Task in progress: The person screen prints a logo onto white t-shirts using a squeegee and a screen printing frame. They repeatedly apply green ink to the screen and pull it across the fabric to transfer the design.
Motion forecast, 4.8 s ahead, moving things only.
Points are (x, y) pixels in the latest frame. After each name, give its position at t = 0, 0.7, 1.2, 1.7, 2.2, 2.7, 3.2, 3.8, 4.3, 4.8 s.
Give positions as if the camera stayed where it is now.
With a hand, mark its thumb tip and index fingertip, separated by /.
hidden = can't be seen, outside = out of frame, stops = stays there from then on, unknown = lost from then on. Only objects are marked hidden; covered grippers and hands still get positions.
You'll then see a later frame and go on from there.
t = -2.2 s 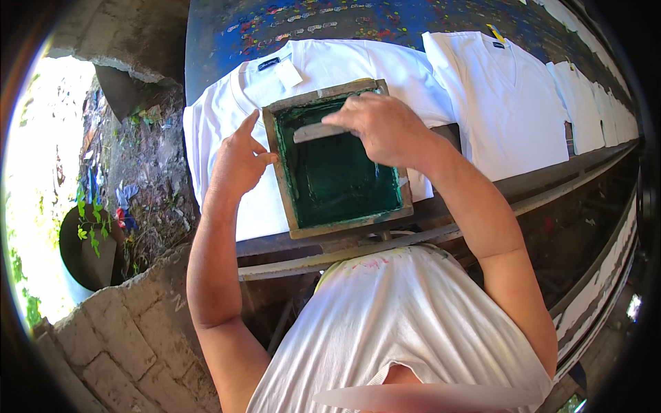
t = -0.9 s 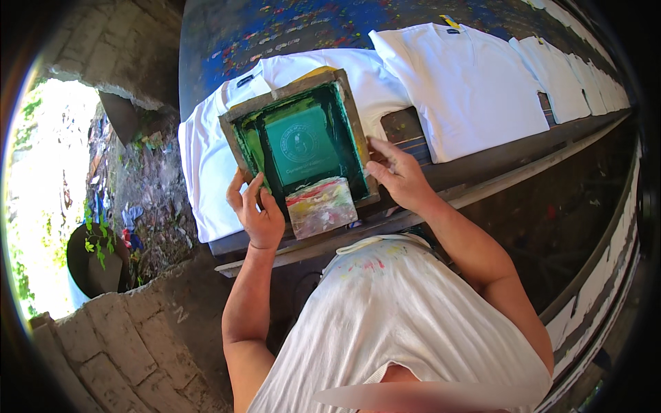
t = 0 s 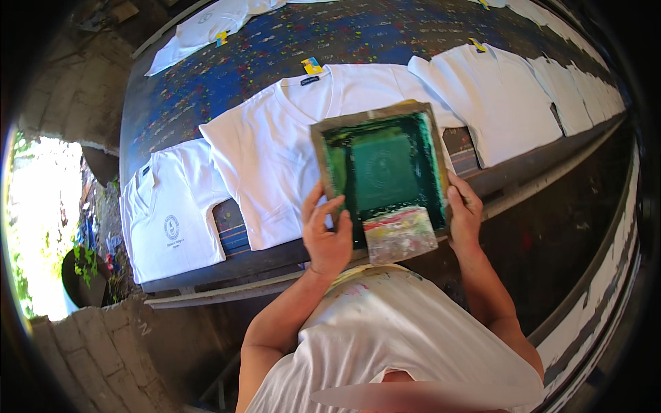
wooden screen printing frame with green mesh: (382, 176) (372, 162) (370, 161) (370, 159) (368, 158) (370, 156) (377, 162) (370, 158) stops
paint-stained squeegee: (400, 234) (394, 215) (393, 214) (391, 213) (392, 204) (384, 194) (365, 123) (384, 203) (360, 144) (372, 179)
left hand: (342, 213)/(341, 198) (338, 199)/(338, 191) (335, 199)/(333, 193) (334, 198)/(332, 194) (316, 179)/(310, 144) (313, 160)/(330, 111) (314, 159)/(329, 112) (309, 159)/(324, 113) (308, 160)/(323, 113) (303, 159)/(319, 114)
right hand: (448, 188)/(445, 172) (434, 174)/(431, 154) (433, 173)/(431, 153) (431, 170)/(430, 152) (416, 219)/(409, 196) (409, 196)/(389, 186) (386, 121)/(368, 113) (402, 207)/(384, 199) (387, 147)/(367, 139) (399, 168)/(380, 164)

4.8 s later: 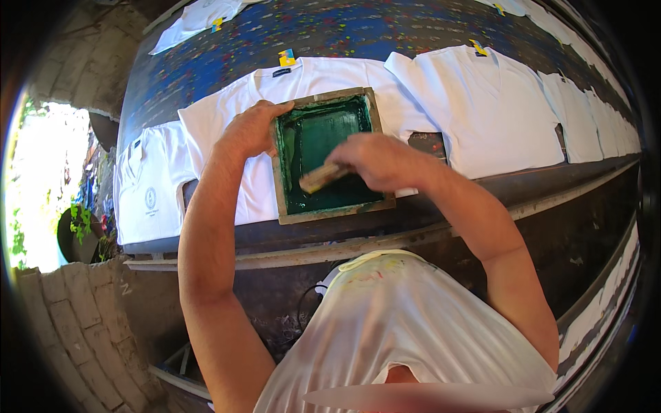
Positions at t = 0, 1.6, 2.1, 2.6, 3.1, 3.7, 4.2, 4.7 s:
wooden screen printing frame with green mesh: (330, 155) (325, 150) (438, 140) (530, 160) (515, 132) (512, 135) (513, 135) (522, 133)
paint-stained squeegee: (325, 176) (336, 217) (446, 212) (544, 203) (533, 178) (535, 178) (533, 178) (545, 169)
left hand: (269, 148)/(291, 105) (279, 186)/(285, 172) (381, 171)/(382, 153) (516, 176)/(522, 160) (504, 153)/(508, 144) (503, 157)/(508, 149) (499, 156)/(505, 150) (504, 151)/(504, 135)
right hand: (357, 168)/(336, 162) (390, 169)/(395, 145) (491, 162)/(483, 143) (563, 176)/(559, 165) (549, 153)/(547, 140) (549, 155)/(547, 141) (547, 154)/(547, 140) (554, 182)/(554, 164)

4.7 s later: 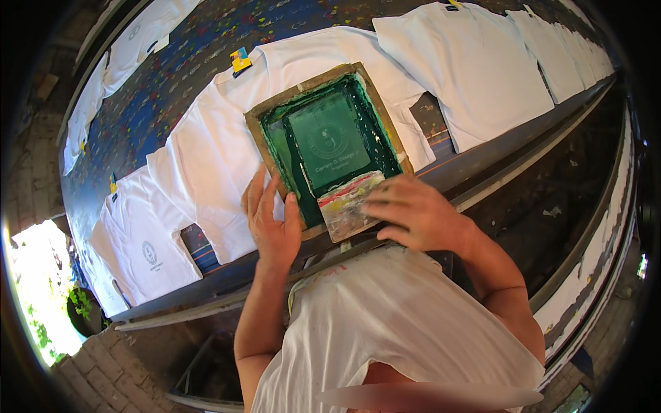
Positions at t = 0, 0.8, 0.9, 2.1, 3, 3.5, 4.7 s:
wooden screen printing frame with green mesh: (329, 148) (331, 156) (330, 153) (333, 124) (335, 127) (322, 142) (323, 147)
paint-stained squeegee: (354, 206) (317, 127) (319, 129) (350, 172) (351, 174) (346, 202) (350, 203)
left hand: (288, 197)/(280, 176) (283, 214)/(284, 193) (284, 213)/(285, 191) (302, 199)/(296, 190) (300, 197)/(294, 185) (284, 235)/(283, 211) (198, 305)/(189, 297)
right hand: (388, 216)/(372, 195) (349, 116)/(322, 110) (351, 121)/(323, 115) (380, 174)/(353, 173) (384, 177)/(354, 174) (345, 230)/(335, 215) (236, 285)/(234, 271)

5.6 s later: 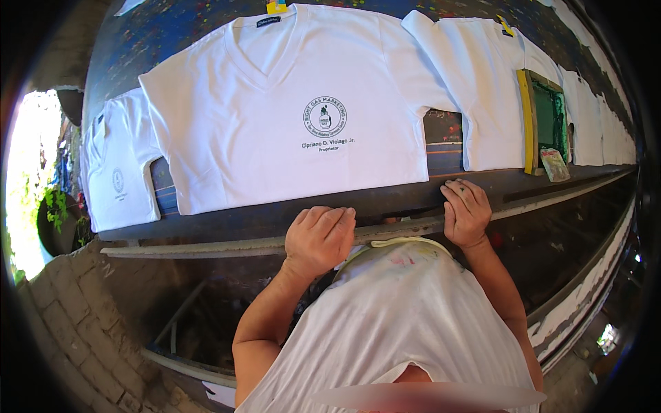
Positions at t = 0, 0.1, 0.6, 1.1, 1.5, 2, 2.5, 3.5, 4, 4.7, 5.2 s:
left hand: (349, 220)/(351, 211) (342, 216)/(348, 210) (461, 244)/(472, 246) (492, 258)/(497, 258) (481, 276)/(486, 267) (493, 288)/(495, 285) (491, 284)/(494, 280) (489, 275)/(492, 270) (511, 266)/(513, 261) (541, 248)/(542, 245) (553, 234)/(554, 230)
right hand: (446, 201)/(446, 187) (444, 198)/(444, 186) (500, 227)/(503, 225) (507, 233)/(514, 236) (499, 238)/(509, 243) (389, 375)/(376, 373) (371, 359)/(373, 349) (385, 346)/(376, 349) (469, 358)/(470, 362) (534, 310)/(532, 312) (558, 280)/(557, 279)

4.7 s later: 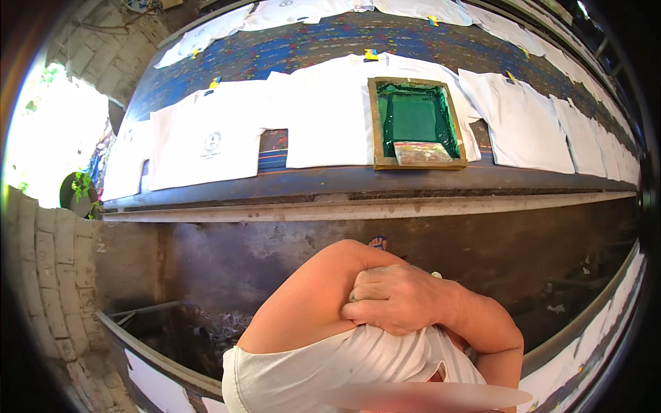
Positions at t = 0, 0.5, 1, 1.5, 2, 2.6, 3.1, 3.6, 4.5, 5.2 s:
wooden screen printing frame with green mesh: (416, 122) (416, 122) (416, 122) (416, 122) (416, 122) (409, 123) (464, 118) (540, 158) (536, 149) (533, 147)
paint-stained squeegee: (422, 154) (422, 154) (422, 154) (422, 154) (422, 154) (418, 167) (483, 164) (553, 192) (550, 178) (549, 177)
left hand: (461, 277)/(463, 273) (485, 260)/(487, 256) (514, 255)/(514, 250) (509, 195)/(509, 192) (363, 135)/(359, 118) (367, 151)/(375, 140) (424, 140)/(425, 128) (524, 171)/(527, 155) (523, 161)/(526, 155) (520, 162)/(524, 155)
right hand: (359, 316)/(348, 314) (417, 281)/(406, 276) (496, 315)/(492, 304) (525, 172)/(532, 170) (482, 159)/(481, 142) (463, 157)/(456, 145) (508, 148)/(502, 137) (563, 184)/(559, 176) (560, 174)/(558, 161) (558, 174)/(557, 161)

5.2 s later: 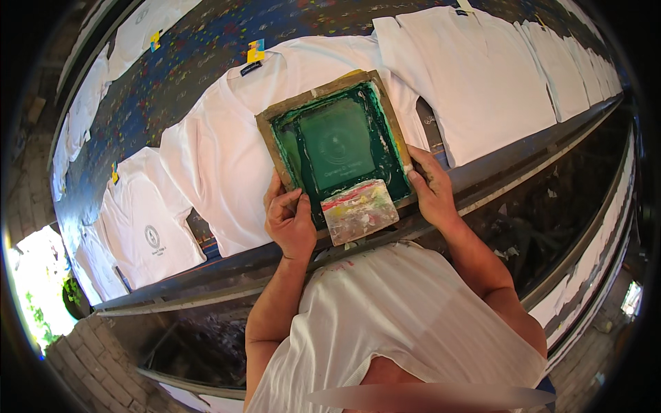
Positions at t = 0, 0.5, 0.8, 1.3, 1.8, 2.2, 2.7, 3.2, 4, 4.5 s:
paint-stained squeegee: (359, 212) (357, 210) (359, 211) (346, 200) (336, 142) (323, 133) (352, 203) (313, 113) (354, 205) (334, 162)
left hand: (303, 196)/(298, 191) (300, 195)/(298, 193) (294, 190)/(277, 171) (277, 160)/(284, 102) (282, 157)/(289, 102) (274, 162)/(283, 104) (267, 161)/(277, 105) (274, 160)/(281, 104) stops
right hand: (411, 173)/(408, 148) (407, 171)/(404, 147) (402, 186)/(404, 165) (374, 207)/(355, 195) (364, 136)/(346, 129) (356, 131)/(330, 126) (367, 215)/(350, 204) (346, 105)/(323, 100) (379, 209)/(353, 204) (366, 159)/(339, 155)

